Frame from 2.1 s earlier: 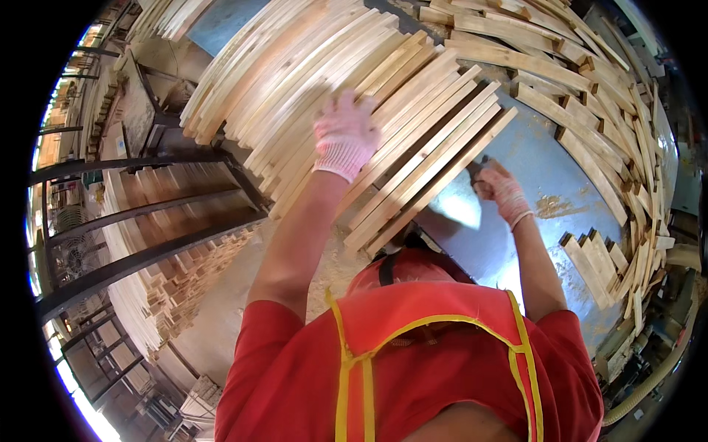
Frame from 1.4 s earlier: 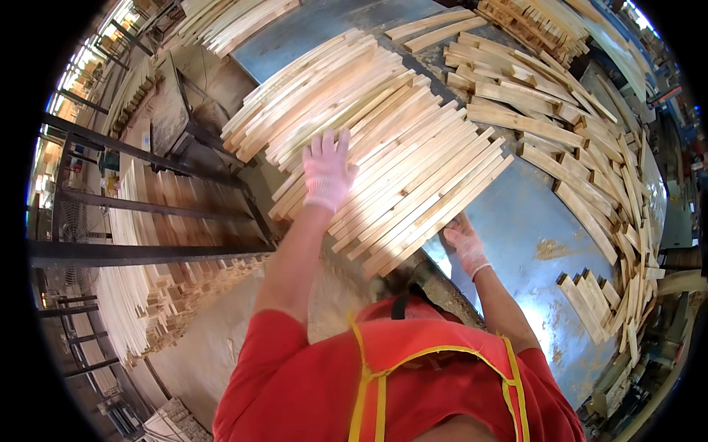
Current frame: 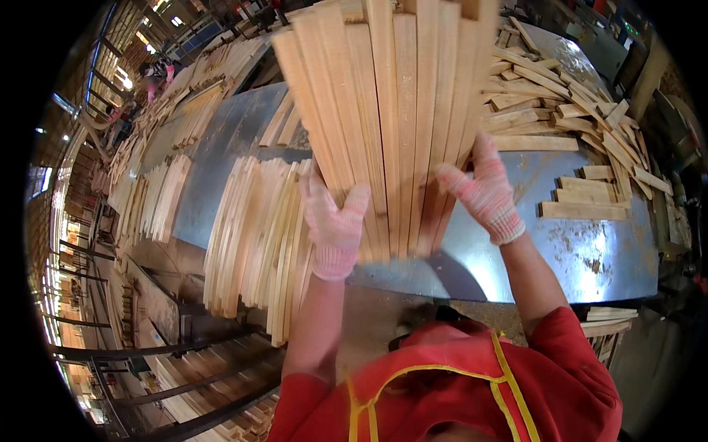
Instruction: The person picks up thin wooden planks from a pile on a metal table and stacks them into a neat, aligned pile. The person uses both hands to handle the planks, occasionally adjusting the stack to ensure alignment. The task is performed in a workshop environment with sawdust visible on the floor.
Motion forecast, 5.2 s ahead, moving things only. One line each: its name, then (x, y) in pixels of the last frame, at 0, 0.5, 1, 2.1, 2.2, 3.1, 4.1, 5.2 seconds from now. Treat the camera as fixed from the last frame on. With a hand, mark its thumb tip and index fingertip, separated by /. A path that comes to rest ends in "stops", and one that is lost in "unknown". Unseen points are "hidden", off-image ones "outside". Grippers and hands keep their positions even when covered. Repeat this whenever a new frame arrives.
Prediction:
bundle of thin wooden planks: (387, 133) (369, 265) (365, 267) (347, 274) (349, 275) (354, 271) (321, 246) (325, 252)
thin wooden plank: hidden hidden hidden hidden hidden (332, 270) (343, 251) hidden
left hand: (362, 188)/(328, 160) (331, 267)/(333, 245) (339, 317)/(325, 305) (301, 305)/(281, 285) (308, 305)/(287, 283) (341, 342)/(350, 341) (295, 290)/(276, 267) (265, 262)/(243, 246)
right hand: (436, 173)/(454, 125) (408, 272)/(425, 233) (423, 271)/(424, 245) (390, 286)/(387, 250) (391, 286)/(391, 252) (393, 282)/(385, 258) (334, 262)/(348, 263) (379, 239)/(393, 208)

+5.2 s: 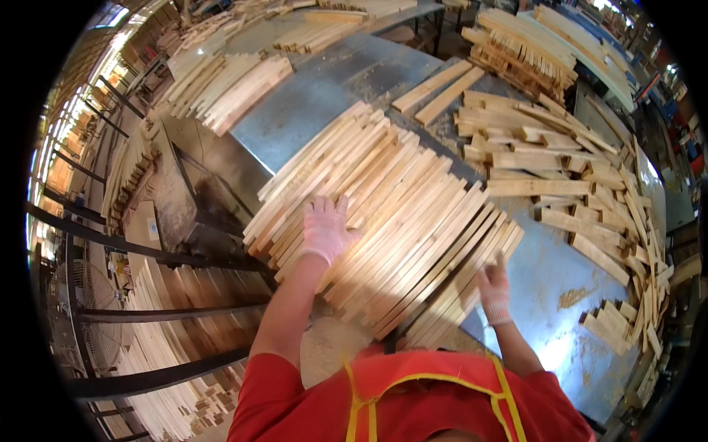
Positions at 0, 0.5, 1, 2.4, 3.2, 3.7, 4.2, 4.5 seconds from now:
bundle of thin wooden planks: (442, 265) (447, 246) (379, 192) (337, 165) stops
row of pale wooden planks: (348, 193) (341, 196) (304, 163) (275, 134) stops
pair of wooden planks: (439, 91) (439, 91) (439, 91) (423, 133) hidden hidden hidden hidden
thin wooden plank: hidden hidden hidden hidden hidden hidden (476, 216) (457, 209)
thin wooden plank: hidden hidden hidden hidden hidden hidden (463, 210) (482, 215)
thin wooden plank: hidden hidden hidden hidden (562, 145) (565, 152) (489, 226) (486, 227)
left hand: (358, 231)/(340, 198) (444, 303)/(441, 299) (375, 260)/(389, 238) (376, 206)/(378, 195) (480, 149)/(474, 134) (542, 158)/(530, 157) (424, 259)/(427, 251) (375, 243)/(382, 223)
right hand: (477, 274)/(500, 254) (465, 281)/(463, 281) (392, 220)/(402, 219) (395, 177)/(404, 175) (541, 172)/(551, 183) (556, 165)/(573, 187) (469, 267)/(488, 265) (464, 235)/(479, 224)

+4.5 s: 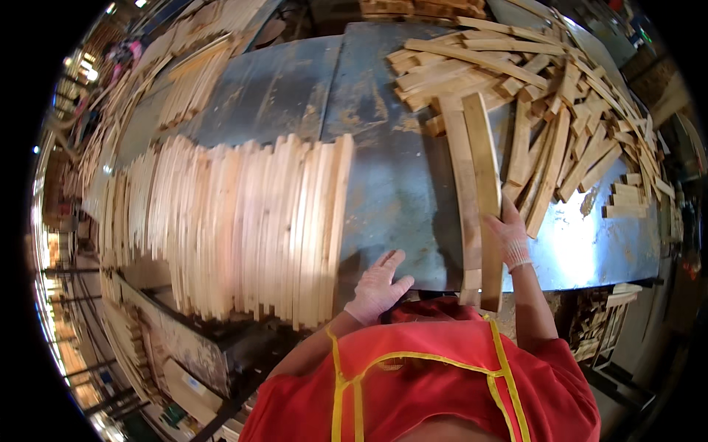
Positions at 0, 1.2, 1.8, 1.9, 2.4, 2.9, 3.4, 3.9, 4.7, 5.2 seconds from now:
thin wooden plank: (459, 193) (402, 218) (345, 182) (302, 188) hidden hidden hidden hidden hidden hidden
thin wooden plank: (487, 188) (464, 205) (464, 186) (464, 186) (464, 186) (464, 186) (416, 221) hidden hidden hidden
thin wooden plank: (493, 194) (486, 204) (467, 197) (467, 197) (467, 197) (467, 197) (467, 197) (481, 221) (393, 208) (357, 247)
pair of wooden planks: (544, 171) (544, 171) (544, 171) (544, 171) (544, 171) (544, 171) (544, 171) (544, 171) (543, 192) (418, 239)
left hand: (407, 279)/(397, 253) (414, 250)/(404, 233) (347, 263)/(336, 250) (306, 264)/(293, 250) (281, 272)/(270, 252) (328, 240)/(311, 230) (236, 267)/(213, 251) (344, 277)/(325, 249) (381, 271)/(365, 244) (407, 306)/(391, 279)
right hand: (481, 217)/(487, 195) (481, 217)/(501, 195) (376, 239)/(376, 217) (409, 222)/(420, 196) (388, 170)/(395, 143) (397, 168)/(405, 137) (409, 236)/(418, 213) (460, 233)/(480, 206) (526, 218)/(543, 200) (415, 275)/(424, 244)

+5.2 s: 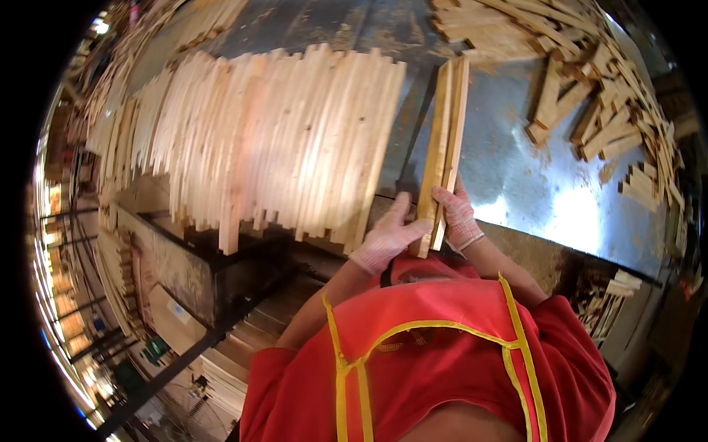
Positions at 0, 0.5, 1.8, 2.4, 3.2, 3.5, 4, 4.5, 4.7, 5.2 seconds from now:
pair of wooden planks: (445, 155) (361, 132) (367, 127) hidden hidden hidden hidden hidden hidden hidden
thin wooden plank: hidden hidden (395, 123) (327, 110) hidden hidden hidden hidden hidden hidden
small bunch of wooden planks: hidden hidden hidden hidden (595, 59) (595, 61) (595, 73) (538, 145) (536, 146) (492, 121)
left hand: (426, 223)/(410, 195) (350, 200)/(314, 172) (381, 183)/(362, 162) (333, 128)/(323, 127) (452, 86)/(438, 65) (541, 46)/(522, 45) (576, 87)/(561, 74) (484, 204)/(475, 184) (480, 195)/(469, 167) (469, 196)/(447, 157)
right hand: (438, 191)/(448, 164) (390, 202)/(394, 183) (399, 62)/(400, 33) (401, 147)/(410, 128) (598, 89)/(589, 94) (591, 65)/(580, 71) (590, 82)/(588, 85) (514, 211)/(512, 190) (534, 177)/(530, 167) (480, 180)/(492, 161)

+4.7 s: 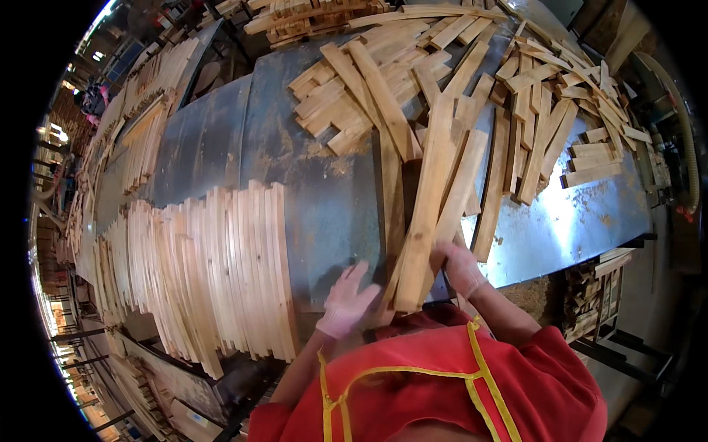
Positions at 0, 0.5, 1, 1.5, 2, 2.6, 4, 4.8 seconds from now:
small bunch of wooden planks: (429, 210) (373, 207) (343, 227) (300, 246) (298, 262) (298, 262) hidden hidden
thin wooden plank: (383, 99) (383, 99) (383, 99) (383, 99) (380, 84) (347, 227) (306, 245) hidden
thin wooden plank: hidden (425, 235) (425, 235) (425, 235) (425, 235) (425, 235) (425, 235) (632, 284)
left hand: (379, 290)/(366, 261) (372, 291)/(344, 258) (360, 296)/(334, 272) (316, 312)/(287, 294) (382, 291)/(353, 266) (347, 314)/(333, 291) (328, 303)/(299, 274) (406, 224)/(386, 203)
right hand: (437, 245)/(436, 229) (375, 275)/(390, 243) (354, 252)/(362, 218) (309, 279)/(319, 262) (397, 136)/(406, 112) (365, 287)/(368, 253) (337, 291)/(332, 267) (602, 292)/(602, 295)

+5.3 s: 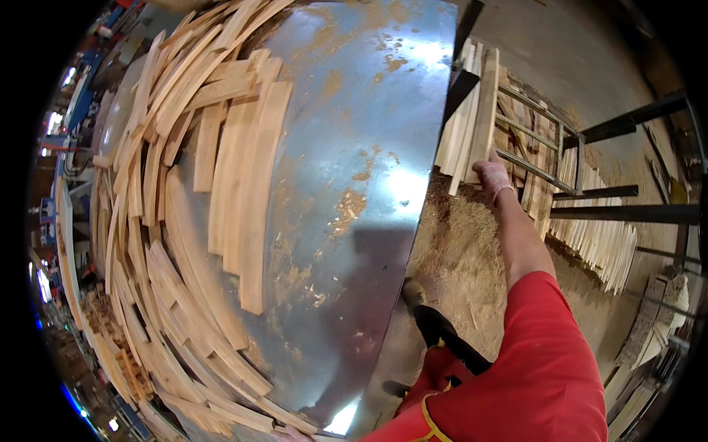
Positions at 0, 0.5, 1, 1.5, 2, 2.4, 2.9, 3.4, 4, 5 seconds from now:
thin wooden plank: hidden (297, 425) outside outside outside outside hidden hidden hidden hidden
thin wooden plank: (195, 408) (195, 408) (195, 408) (200, 406) (249, 422) (273, 435) outside hidden hidden hidden
thin wooden plank: (221, 399) (221, 399) (221, 399) (221, 399) (221, 399) (271, 434) outside hidden hidden hidden
thin wooden plank: hidden hidden (207, 359) (207, 359) (207, 359) (207, 359) (207, 359) (279, 397) (291, 410) outside
thin wooden plank: hidden hidden (171, 370) (171, 370) (171, 370) (171, 370) (171, 370) (173, 370) outside outside
left hand: (293, 427)/(275, 425) (302, 421)/(282, 425) outside outside (287, 436)/outside outside outside (323, 439)/(298, 440) outside outside
right hand: (472, 168)/(476, 153) (483, 152)/(485, 142) (339, 380)/(334, 349) (255, 436)/(238, 423) (261, 429)/(238, 422) (284, 436)/(266, 422) (283, 436)/(270, 435) (208, 396)/(185, 381) outside/(297, 440) (271, 379)/(244, 367)

